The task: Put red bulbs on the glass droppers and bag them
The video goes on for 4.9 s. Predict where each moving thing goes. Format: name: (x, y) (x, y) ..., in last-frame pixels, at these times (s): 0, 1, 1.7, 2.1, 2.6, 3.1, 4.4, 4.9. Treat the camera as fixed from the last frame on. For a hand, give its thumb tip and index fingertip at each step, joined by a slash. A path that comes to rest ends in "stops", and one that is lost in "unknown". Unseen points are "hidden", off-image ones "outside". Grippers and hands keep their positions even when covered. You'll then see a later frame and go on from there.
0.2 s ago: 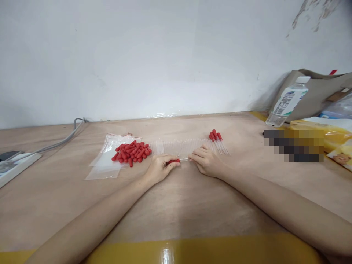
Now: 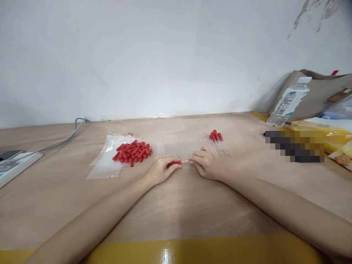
red rubber bulb: (176, 163) (207, 130) (200, 136) (208, 136) stops
clear glass dropper tube: (188, 161) (215, 135) (206, 143) (212, 144) stops
red rubber bulb: hidden hidden hidden hidden hidden (150, 150) (174, 155) (175, 156)
left hand: (181, 165)/(183, 163) (177, 161)/(178, 152) (178, 161)/(179, 153) (178, 161)/(179, 153) (177, 161)/(178, 154) (158, 150)/(155, 145) (172, 157)/(177, 152) (177, 158)/(180, 154)
right hand: (192, 161)/(191, 165) (213, 136)/(216, 141) (206, 141)/(209, 148) (211, 140)/(212, 145) unknown

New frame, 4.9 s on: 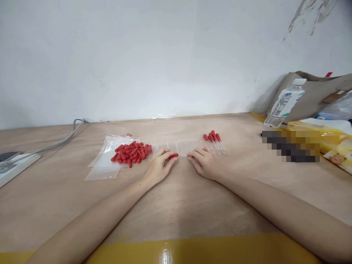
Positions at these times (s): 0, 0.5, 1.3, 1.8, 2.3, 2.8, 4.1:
red rubber bulb: (173, 156) (175, 157) (176, 160) (177, 164) (177, 165) (192, 138) (205, 137)
clear glass dropper tube: (186, 155) (186, 158) (187, 158) (187, 163) (185, 165) (201, 145) hidden
left hand: (176, 158)/(179, 155) (176, 159)/(179, 158) (179, 163)/(181, 159) (180, 165)/(182, 163) (180, 167)/(183, 165) (175, 162)/(178, 152) (176, 162)/(178, 158)
right hand: (191, 158)/(187, 157) (190, 159)/(185, 159) (192, 159)/(188, 157) (193, 162)/(190, 164) (188, 165)/(185, 166) (202, 146)/(204, 152) unknown

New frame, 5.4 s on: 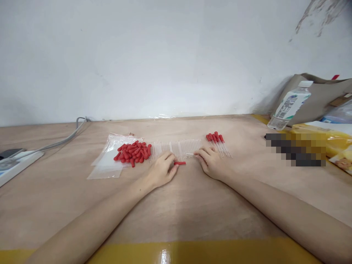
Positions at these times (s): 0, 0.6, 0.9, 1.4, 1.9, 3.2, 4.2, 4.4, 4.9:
red rubber bulb: (180, 163) (179, 159) (178, 158) (180, 162) (178, 162) (203, 132) (209, 137) stops
clear glass dropper tube: (193, 155) (191, 158) (190, 157) (189, 161) (190, 161) (212, 138) (214, 146) hidden hidden
left hand: (176, 163)/(177, 162) (180, 161)/(182, 159) (180, 160)/(180, 159) (182, 164)/(185, 162) (182, 165)/(184, 160) (178, 163)/(181, 153) (178, 163)/(181, 159) (178, 163)/(181, 159) (170, 158)/(168, 152)
right hand: (198, 157)/(194, 156) (197, 161)/(193, 159) (197, 161)/(193, 159) (195, 163)/(189, 163) (196, 163)/(192, 161) (211, 140)/(212, 145) (215, 141)/(219, 147) (213, 142)/(217, 147) (208, 152)/(211, 156)

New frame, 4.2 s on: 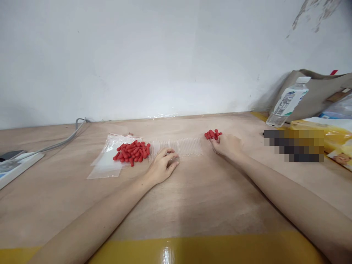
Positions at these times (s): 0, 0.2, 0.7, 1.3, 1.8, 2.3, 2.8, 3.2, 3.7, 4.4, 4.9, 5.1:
red rubber bulb: hidden hidden hidden hidden hidden (144, 140) (176, 156) (175, 158) (177, 164) (175, 161) (175, 163) (175, 166)
clear glass dropper tube: hidden hidden (204, 150) (201, 143) (195, 150) (192, 147) (188, 155) (187, 159) (188, 161) (187, 159) (188, 162) (188, 165)
left hand: (177, 162)/(180, 158) (177, 162)/(179, 158) (168, 157)/(166, 151) (144, 144)/(140, 145) (153, 158)/(144, 150) (148, 142)/(144, 142) (176, 158)/(174, 158) (178, 160)/(180, 159) (182, 166)/(184, 167) (180, 163)/(181, 161) (182, 165)/(182, 166) (182, 168)/(183, 168)
right hand: (213, 139)/(218, 145) (211, 140)/(215, 145) (207, 150)/(209, 154) (205, 145)/(207, 147) (197, 151)/(199, 153) (196, 153)/(192, 150) (194, 158)/(189, 155) (191, 161)/(186, 160) (194, 161)/(186, 161) (194, 160)/(190, 161) (194, 161)/(190, 162) (193, 164)/(191, 167)

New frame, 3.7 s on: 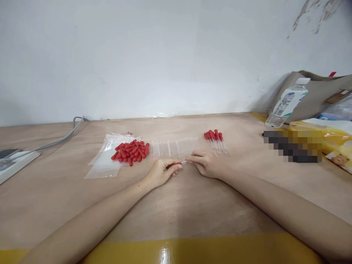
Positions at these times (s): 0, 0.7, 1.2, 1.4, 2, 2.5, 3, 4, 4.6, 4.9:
red rubber bulb: (177, 164) (174, 161) (174, 163) (175, 167) (175, 164) (215, 129) (216, 134) hidden hidden hidden
clear glass dropper tube: (188, 161) (187, 159) (187, 162) (187, 165) (185, 163) (221, 136) hidden hidden hidden hidden
red rubber bulb: hidden hidden hidden hidden hidden hidden hidden (146, 146) (157, 147) (173, 155)
clear glass dropper tube: hidden hidden hidden hidden hidden hidden hidden (203, 154) (189, 151) (185, 155)
left hand: (182, 166)/(183, 168) (180, 163)/(180, 161) (181, 165)/(181, 166) (182, 168)/(182, 168) (181, 166)/(182, 165) (176, 164)/(179, 152) (176, 164)/(180, 154) (152, 145)/(143, 147) (159, 147)/(158, 148) (174, 158)/(175, 157)
right hand: (193, 162)/(185, 161) (193, 160)/(189, 161) (193, 161)/(189, 162) (192, 164)/(190, 167) (188, 164)/(192, 172) (219, 137)/(222, 141) (214, 139)/(219, 145) (202, 155)/(209, 160) (193, 153)/(194, 154) (192, 158)/(188, 157)

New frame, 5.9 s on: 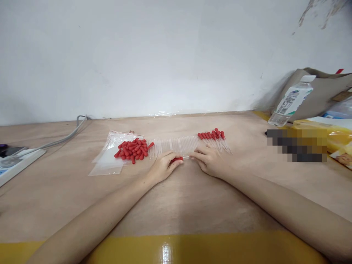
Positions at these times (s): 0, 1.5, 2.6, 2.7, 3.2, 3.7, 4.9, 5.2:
red rubber bulb: (178, 159) (180, 157) (218, 131) (217, 131) hidden hidden hidden hidden
clear glass dropper tube: (189, 158) (189, 163) (224, 140) (223, 140) hidden hidden hidden hidden
red rubber bulb: (151, 145) (151, 145) (151, 145) (151, 145) (151, 145) (151, 145) (173, 150) (173, 152)
clear glass dropper tube: hidden hidden hidden hidden (199, 145) (198, 144) (185, 151) (185, 154)
left hand: (183, 161)/(183, 159) (179, 159)/(182, 151) (179, 160)/(182, 154) (178, 160)/(182, 154) (163, 149)/(160, 144) (153, 144)/(152, 144) (176, 152)/(175, 148) (178, 154)/(179, 154)
right hand: (196, 156)/(190, 157) (193, 162)/(197, 170) (219, 136)/(222, 137) (218, 135)/(223, 135) (203, 145)/(203, 146) (199, 146)/(198, 147) (190, 153)/(186, 152) (189, 156)/(184, 155)

